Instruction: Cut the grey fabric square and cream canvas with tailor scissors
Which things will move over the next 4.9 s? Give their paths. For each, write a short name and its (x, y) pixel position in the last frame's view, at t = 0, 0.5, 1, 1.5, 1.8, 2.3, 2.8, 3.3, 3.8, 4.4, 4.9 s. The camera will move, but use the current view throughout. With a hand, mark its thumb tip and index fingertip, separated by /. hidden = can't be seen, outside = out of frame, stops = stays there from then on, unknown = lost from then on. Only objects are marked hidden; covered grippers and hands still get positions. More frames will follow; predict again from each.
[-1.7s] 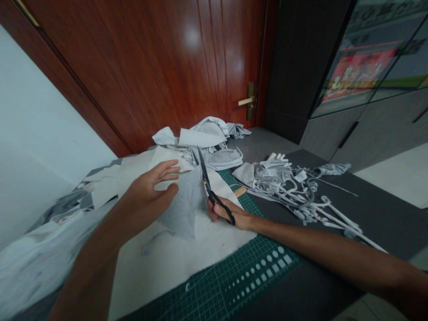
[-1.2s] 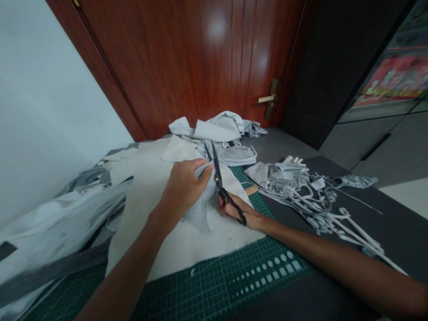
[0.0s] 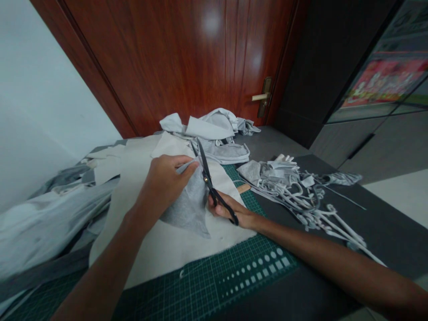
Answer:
grey fabric square: (189, 204) (186, 207) (183, 212) (181, 213) (181, 214) (182, 213) (181, 212) (182, 212) (182, 211) (184, 208) (184, 213)
right hand: (216, 210)/(213, 208) (211, 213)/(214, 210) (208, 213)/(214, 210) (206, 213)/(213, 211) (206, 213)/(213, 210) (206, 213)/(213, 210) (204, 215)/(213, 209) (204, 215)/(212, 209) (203, 218)/(212, 209) (203, 212)/(210, 206) (209, 214)/(213, 207)

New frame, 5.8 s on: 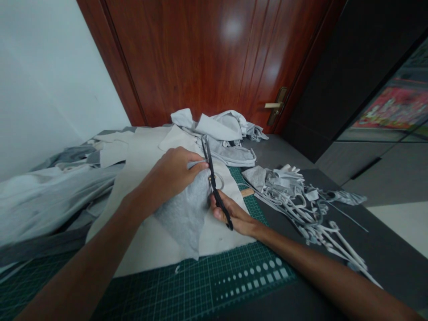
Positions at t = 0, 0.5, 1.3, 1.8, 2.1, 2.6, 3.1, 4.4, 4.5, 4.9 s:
grey fabric square: (186, 210) (186, 211) (188, 207) (182, 206) (179, 206) (177, 205) stops
left hand: (206, 164)/(205, 168) (205, 166)/(205, 170) (205, 165)/(206, 171) (205, 165)/(201, 177) (203, 164)/(199, 175) stops
right hand: (215, 213)/(216, 209) (214, 212)/(215, 209) (218, 204)/(217, 207) (215, 209)/(215, 209) (212, 211)/(215, 209) (209, 210)/(214, 208) (208, 209)/(214, 209) (212, 210)/(215, 210) (212, 209)/(215, 210) (210, 207)/(215, 209)

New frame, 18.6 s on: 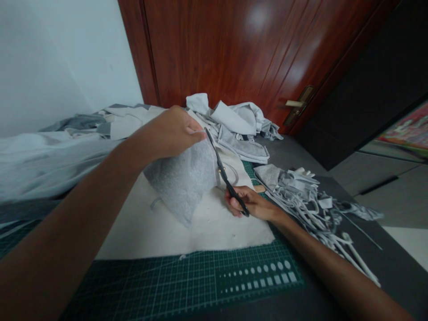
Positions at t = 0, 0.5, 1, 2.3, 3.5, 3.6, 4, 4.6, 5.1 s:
black tailor scissors: (223, 173) (231, 168) (240, 163) (239, 166) (235, 171) (235, 169) (228, 176) (215, 191) (210, 197)
grey fabric square: hidden (181, 174) (177, 180) hidden hidden (162, 171) (156, 182) (158, 188) (158, 187)
right hand: (231, 202)/(231, 205) (235, 187)/(226, 194) (232, 184)/(227, 187) (235, 190)/(235, 194) (235, 192)/(231, 198) (233, 193)/(229, 198) (231, 198)/(227, 204) (227, 205)/(222, 224) (224, 219)/(222, 237)

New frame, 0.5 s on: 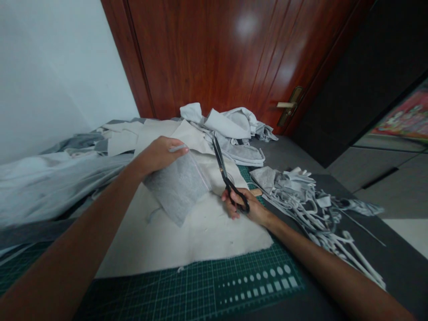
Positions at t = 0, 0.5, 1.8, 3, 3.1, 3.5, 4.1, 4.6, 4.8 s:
black tailor scissors: (225, 176) (233, 170) (232, 173) (229, 178) (228, 177) (222, 183) (210, 201) (205, 207) (204, 208)
grey fabric square: (177, 185) (175, 191) hidden hidden (158, 183) (152, 196) (155, 201) stops
left hand: (189, 150)/(187, 152) (184, 161)/(177, 145) unknown
right hand: (230, 194)/(223, 201) (226, 192)/(223, 194) (229, 198)/(230, 201) (229, 200)/(227, 205) (228, 201)/(226, 205) (225, 206)/(223, 212) (221, 214)/(219, 232) (218, 228)/(219, 246) (216, 230)/(221, 248)

